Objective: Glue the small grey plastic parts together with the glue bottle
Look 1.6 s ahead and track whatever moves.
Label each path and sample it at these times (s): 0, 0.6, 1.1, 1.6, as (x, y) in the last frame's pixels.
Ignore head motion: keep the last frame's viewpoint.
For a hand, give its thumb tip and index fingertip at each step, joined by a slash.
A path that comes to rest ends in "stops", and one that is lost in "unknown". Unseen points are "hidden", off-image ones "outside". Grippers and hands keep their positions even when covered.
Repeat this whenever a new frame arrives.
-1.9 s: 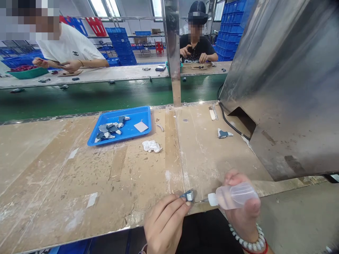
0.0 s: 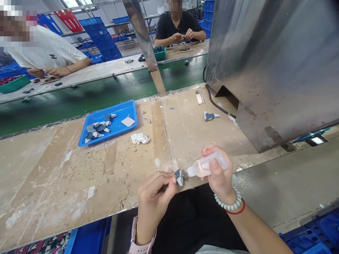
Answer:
translucent glue bottle: (207, 165) (204, 169) (213, 170) (215, 141)
left hand: (174, 178)/(176, 189) (174, 178)/(176, 188) (173, 180)/(175, 189) (175, 193)/(178, 183)
right hand: (207, 160)/(203, 159) (207, 169)/(200, 163) (216, 168)/(211, 160) (210, 148)/(221, 138)

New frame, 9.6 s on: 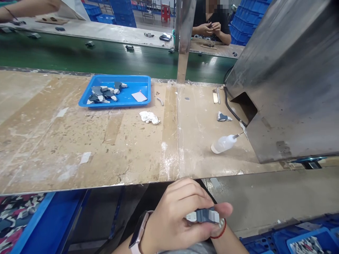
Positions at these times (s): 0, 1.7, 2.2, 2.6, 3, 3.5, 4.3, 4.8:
grey and white plastic part: (224, 117) (224, 117) (238, 125) (229, 152) (207, 214) (200, 208) (173, 170) (172, 169)

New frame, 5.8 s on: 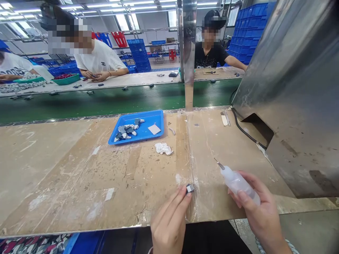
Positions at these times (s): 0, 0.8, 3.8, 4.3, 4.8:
translucent glue bottle: hidden (227, 179) (234, 187) stops
grey and white plastic part: (190, 188) (188, 189) outside outside outside
left hand: (181, 204)/(192, 197) (185, 200)/(188, 197) outside outside outside

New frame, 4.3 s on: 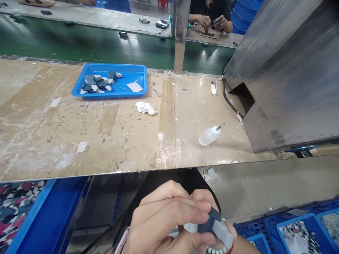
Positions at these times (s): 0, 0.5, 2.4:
grey and white plastic part: (212, 226) (209, 209) (167, 147)
left hand: (218, 233)/(210, 230) (221, 223)/(208, 205) (161, 156)/(162, 154)

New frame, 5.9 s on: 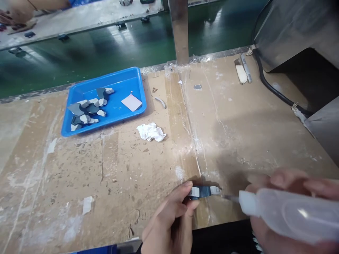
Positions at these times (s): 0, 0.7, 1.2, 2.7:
translucent glue bottle: hidden (279, 158) (312, 196) (312, 196)
grey and white plastic part: (204, 191) (208, 239) outside outside
left hand: (191, 202)/(189, 208) (193, 247)/(186, 242) unknown

